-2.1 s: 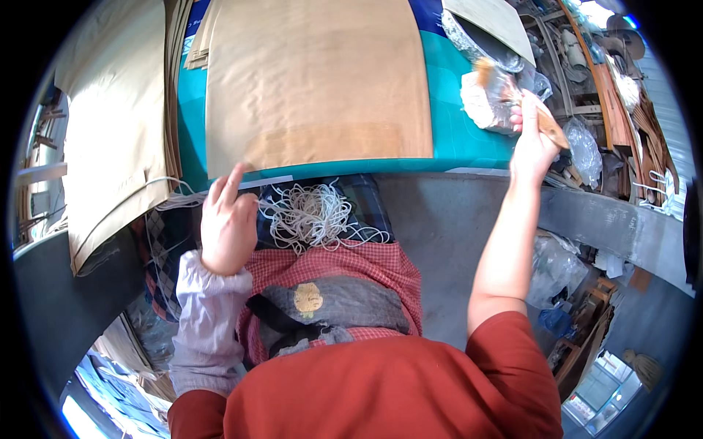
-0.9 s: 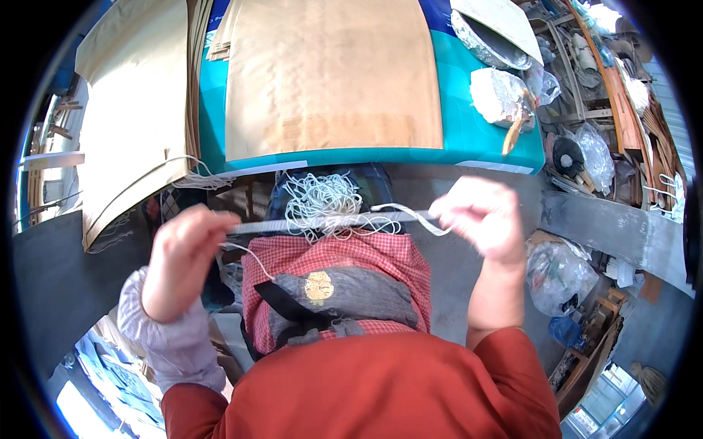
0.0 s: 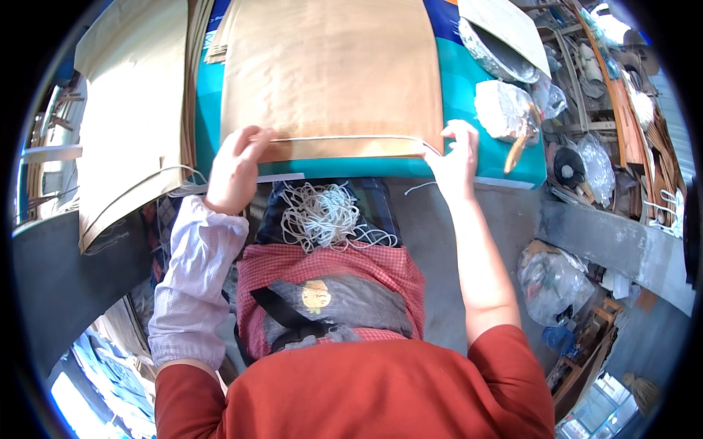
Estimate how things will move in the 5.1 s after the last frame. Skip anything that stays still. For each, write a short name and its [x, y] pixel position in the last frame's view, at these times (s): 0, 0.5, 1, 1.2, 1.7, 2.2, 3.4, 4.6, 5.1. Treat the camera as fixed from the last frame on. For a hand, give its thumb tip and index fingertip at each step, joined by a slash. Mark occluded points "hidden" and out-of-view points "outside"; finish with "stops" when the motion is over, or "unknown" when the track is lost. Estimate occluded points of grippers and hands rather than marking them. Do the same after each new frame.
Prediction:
brown paper bag: [332, 71] [328, 62] [334, 54] [330, 38] [288, 38] [111, 94] [139, 65] [154, 11] [154, 11]
stack of brown paper bags: [218, 42] [218, 42] [218, 42] [218, 42] [218, 42] [218, 42] [218, 42] outside outside
stack of brown paper bags with strings: [137, 104] [137, 104] [137, 104] [137, 104] [137, 104] [137, 104] [145, 75] [157, 21] [157, 21]
white string: [343, 137] [416, 186] [420, 186] [422, 186] [409, 216] hidden [207, 115] hidden hidden
left hand: [251, 156]/[268, 132] [258, 131]/[250, 132] [288, 158]/[245, 117] [272, 150]/[235, 119] [201, 190]/[198, 185] [83, 228]/[83, 227] [114, 152]/[128, 148] [234, 29]/[237, 39] [236, 34]/[234, 40]
right hand: [424, 140]/[443, 143] [408, 126]/[417, 125] [388, 141]/[429, 114] [428, 128]/[444, 120] [426, 155]/[425, 140] [194, 132]/[195, 118] [345, 174]/[338, 170] [413, 20]/[404, 30] [411, 20]/[405, 26]

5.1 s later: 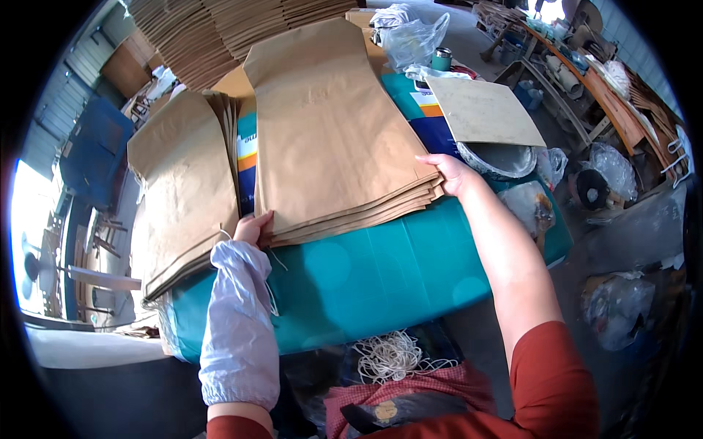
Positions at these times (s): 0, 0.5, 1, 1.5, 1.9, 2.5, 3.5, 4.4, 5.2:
wooden-handled glue brush: [542, 223] [542, 223] [542, 223] [542, 223] [547, 226] [536, 143] [327, 297] [476, 224] [522, 260]
brown paper bag: [330, 126] [293, 125] [347, 183] [351, 197] stops
stack of brown paper bags: [333, 135] [306, 141] [350, 190] [351, 191] [355, 207] stops
white string: hidden hidden hidden hidden hidden hidden [339, 343] [335, 343] [355, 417]
left hand: [269, 208]/[269, 213] [263, 245]/[260, 242] [290, 290]/[286, 288] [288, 295]/[262, 283] [375, 380]/[378, 359] [364, 394]/[369, 381] [323, 343]/[319, 335] [311, 342]/[309, 341] [256, 435]/[264, 432]
right hand: [412, 158]/[410, 165] [348, 180]/[355, 178] [456, 242]/[456, 231] [469, 269]/[473, 239] [543, 224]/[544, 217] [529, 132]/[534, 140] [323, 297]/[329, 297] [485, 204]/[478, 204] [453, 387]/[445, 383]

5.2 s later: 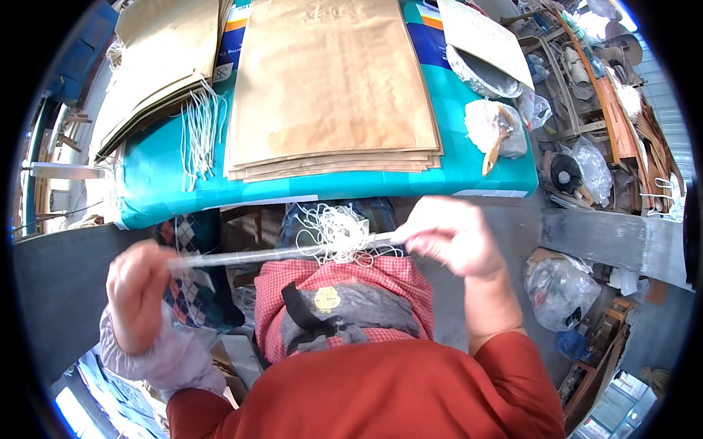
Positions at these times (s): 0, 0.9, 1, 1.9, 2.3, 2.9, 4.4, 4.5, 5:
brown paper bag: [332, 71] [332, 71] [332, 71] [332, 71] [332, 71] [332, 71] [326, 54] [327, 49] [325, 41]
white string: [286, 252] [335, 360] [338, 352] [329, 318] [322, 196] [336, 136] [467, 158] stops
left hand: [166, 272]/[176, 268] [216, 327]/[223, 330] [223, 309]/[231, 311] [338, 356]/[354, 287] [191, 208]/[195, 202] [247, 148]/[244, 139] [251, 149]/[232, 130] [244, 149]/[233, 132] [252, 147]/[240, 130]
right hand: [406, 245]/[398, 239] [462, 347]/[460, 334] [450, 339]/[449, 328] [354, 329]/[350, 320] [453, 189]/[452, 185] [428, 140]/[436, 138] [410, 133]/[432, 118] [412, 131]/[425, 124] [414, 127]/[430, 123]

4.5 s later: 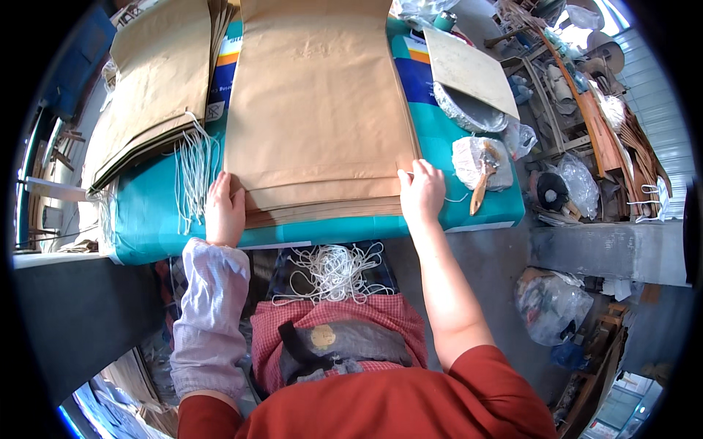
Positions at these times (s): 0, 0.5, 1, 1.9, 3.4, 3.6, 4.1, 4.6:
wooden-handled glue brush: [483, 181] [483, 181] [483, 181] [483, 181] [280, 175] [345, 168] [369, 159] [388, 169]
brown paper bag: [319, 90] [314, 81] [249, 121] [151, 151] stops
white string: [455, 200] [456, 199] [385, 216] [195, 238] stops
white string: hidden hidden hidden hidden [283, 257] [292, 233] stops
left hand: [239, 191]/[228, 173] [247, 190]/[235, 171] [206, 221]/[205, 227] [281, 213]/[278, 198] [265, 248]/[260, 244] [268, 238]/[267, 232] [261, 237]/[261, 231] [263, 234]/[261, 231]
right hand: [402, 172]/[414, 165] [404, 167]/[419, 162] [393, 195]/[391, 177] [379, 249]/[373, 232] [270, 171]/[278, 178] [336, 159]/[351, 171] [353, 143]/[364, 156] [376, 161]/[383, 167]

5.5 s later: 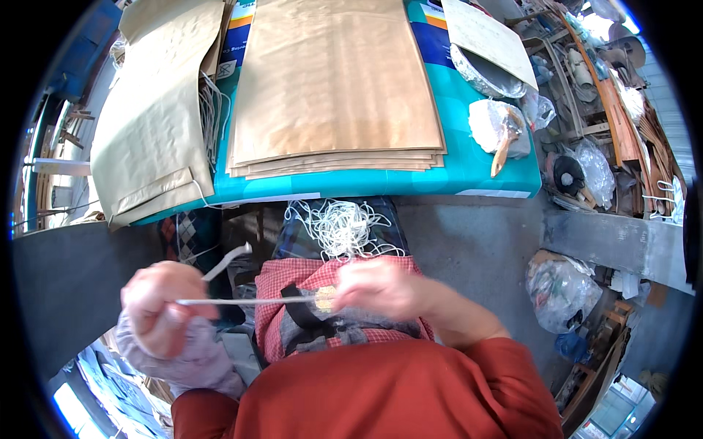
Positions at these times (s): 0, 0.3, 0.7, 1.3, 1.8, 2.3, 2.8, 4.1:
brown paper bag: [335, 71] [335, 71] [335, 71] [331, 75] [321, 67] [322, 64] [330, 47] [138, 98]
white string: [258, 301] [330, 142] [332, 135] [345, 132] [323, 135] [420, 133] hidden [228, 171]
left hand: [196, 307]/[207, 305] [189, 163]/[194, 157] [234, 150]/[233, 152] [256, 159]/[268, 141] [268, 158]/[267, 145] [314, 160]/[311, 118] [254, 144]/[245, 130] [95, 215]/[101, 217]
right hand: [343, 307]/[336, 304] [451, 151]/[447, 144] [419, 133]/[426, 132] [419, 145]/[434, 137] [403, 134]/[405, 132] [324, 162]/[325, 120] [415, 129]/[430, 123] [226, 149]/[226, 128]

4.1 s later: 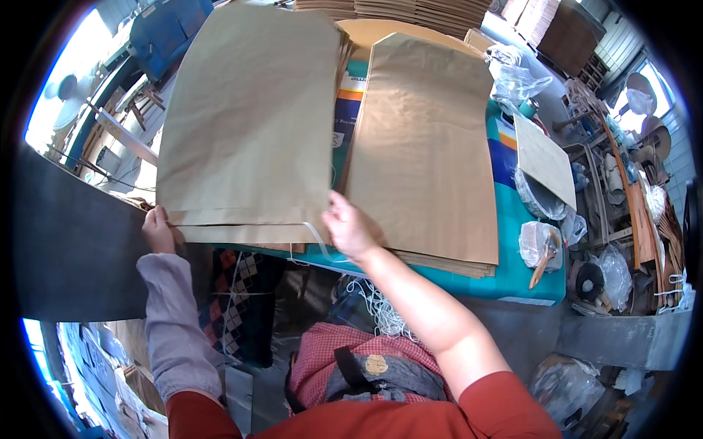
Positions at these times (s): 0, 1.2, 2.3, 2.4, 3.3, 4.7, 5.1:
wooden-handled glue brush: [544, 260] [544, 260] [562, 249] [575, 218] [556, 219] [543, 232] [557, 263]
brown paper bag: [250, 126] [272, 146] stops
white string: [314, 233] [292, 241] stops
white string: hidden hidden hidden hidden hidden [367, 278] [412, 337]
left hand: [160, 208]/[165, 212] [321, 282]/[325, 267] [366, 321]/[375, 306] [365, 320]/[371, 310] [365, 338]/[364, 338] [352, 268]/[348, 269] [392, 361]/[390, 361]
right hand: [324, 214]/[326, 194] [507, 222]/[513, 213] [554, 243]/[555, 238] [567, 213]/[567, 215] [559, 210]/[556, 208] [546, 230]/[543, 226] [459, 317]/[459, 297]

